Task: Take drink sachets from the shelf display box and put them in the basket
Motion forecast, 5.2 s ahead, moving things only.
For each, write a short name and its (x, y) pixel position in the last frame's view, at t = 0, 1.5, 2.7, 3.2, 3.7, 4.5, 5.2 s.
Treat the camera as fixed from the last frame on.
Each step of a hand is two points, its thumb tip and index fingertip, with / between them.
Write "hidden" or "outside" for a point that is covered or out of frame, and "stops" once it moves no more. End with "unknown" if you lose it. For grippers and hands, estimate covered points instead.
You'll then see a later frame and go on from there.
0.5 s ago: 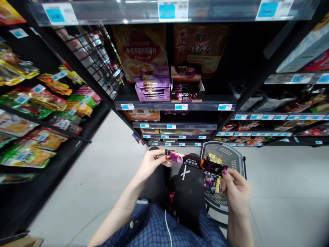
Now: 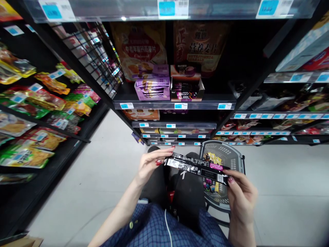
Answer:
black and purple drink sachet: (197, 168) (201, 166) (182, 151) (183, 150) (186, 152) (193, 174) (203, 184)
left hand: (165, 162)/(172, 155) (195, 189)/(194, 189) (178, 137)/(178, 136) (184, 131)/(185, 132) (164, 141)/(169, 131) (160, 167)/(161, 167) (179, 168)/(183, 163)
right hand: (228, 178)/(224, 172) (216, 142)/(211, 139) (185, 166)/(187, 166) (181, 169)/(180, 173) (209, 168)/(211, 165) (227, 183)/(229, 187) (238, 200)/(228, 196)

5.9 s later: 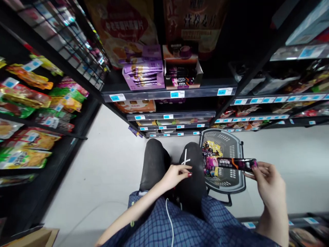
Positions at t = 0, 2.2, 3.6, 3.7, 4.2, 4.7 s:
bunch of black and purple drink sachets: hidden (191, 80) (167, 152) stops
left hand: (191, 175)/(192, 169) (184, 96)/(184, 88) (163, 153)/(163, 150) stops
right hand: (250, 166)/(253, 163) (190, 167)/(196, 159) (186, 153)/(186, 153) stops

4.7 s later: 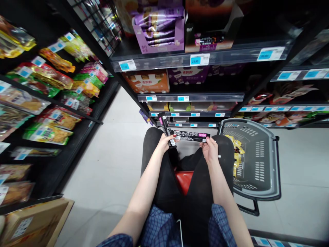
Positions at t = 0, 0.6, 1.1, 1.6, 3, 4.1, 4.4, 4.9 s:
bunch of black and purple drink sachets: (183, 134) (183, 136) (182, 135) (180, 135) (184, 136) (187, 138) (189, 142) (193, 141)
left hand: (177, 135)/(176, 132) (174, 137)/(174, 133) (174, 133)/(173, 132) (173, 131)/(171, 131) (177, 135)/(177, 133) (182, 142)/(181, 140) (190, 149)/(190, 149) (195, 153)/(192, 151)
right hand: (206, 137)/(206, 139) (205, 143)/(207, 141) (205, 143)/(205, 134) (203, 139)/(203, 134) (205, 137)/(206, 140) (209, 138)/(208, 139) (199, 141)/(199, 139) (198, 139)/(199, 139)

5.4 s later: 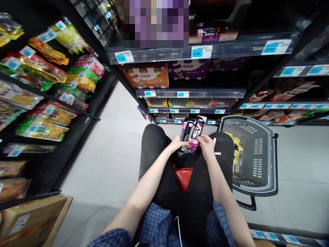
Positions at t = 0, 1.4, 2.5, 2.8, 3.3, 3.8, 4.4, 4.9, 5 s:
left hand: (192, 144)/(190, 142) (192, 147)/(192, 141) (189, 134)/(192, 139) (189, 134)/(194, 138) (193, 141)/(195, 139) (187, 144)/(187, 134) (181, 130)/(178, 124) (181, 129)/(180, 129) (181, 129)/(180, 130)
right hand: (198, 136)/(198, 137) (194, 139)/(196, 139) (194, 137)/(194, 138) (196, 136)/(196, 136) (195, 136)/(196, 139) (207, 133)/(208, 135) (204, 134)/(207, 132) (204, 133)/(206, 134) (204, 133)/(206, 134)

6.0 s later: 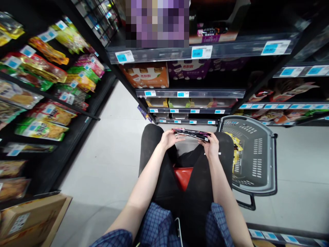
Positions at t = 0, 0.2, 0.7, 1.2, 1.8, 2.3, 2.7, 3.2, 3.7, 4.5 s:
left hand: (175, 131)/(180, 129) (177, 130)/(181, 131) (181, 130)/(180, 126) (182, 130)/(179, 130) (182, 130)/(179, 129) (183, 136)/(179, 134) (183, 131)/(181, 132) stops

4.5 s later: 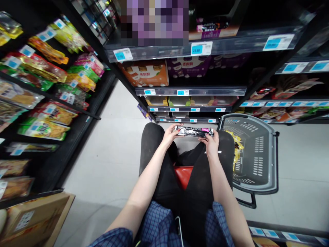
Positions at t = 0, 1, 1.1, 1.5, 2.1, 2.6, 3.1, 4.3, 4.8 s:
right hand: (206, 134)/(211, 129) (205, 132)/(207, 133) (207, 132)/(210, 131) (206, 132)/(208, 132) (206, 133)/(205, 133) (201, 134)/(203, 134) (202, 133)/(204, 131) (206, 133)/(204, 133) (206, 133)/(204, 137)

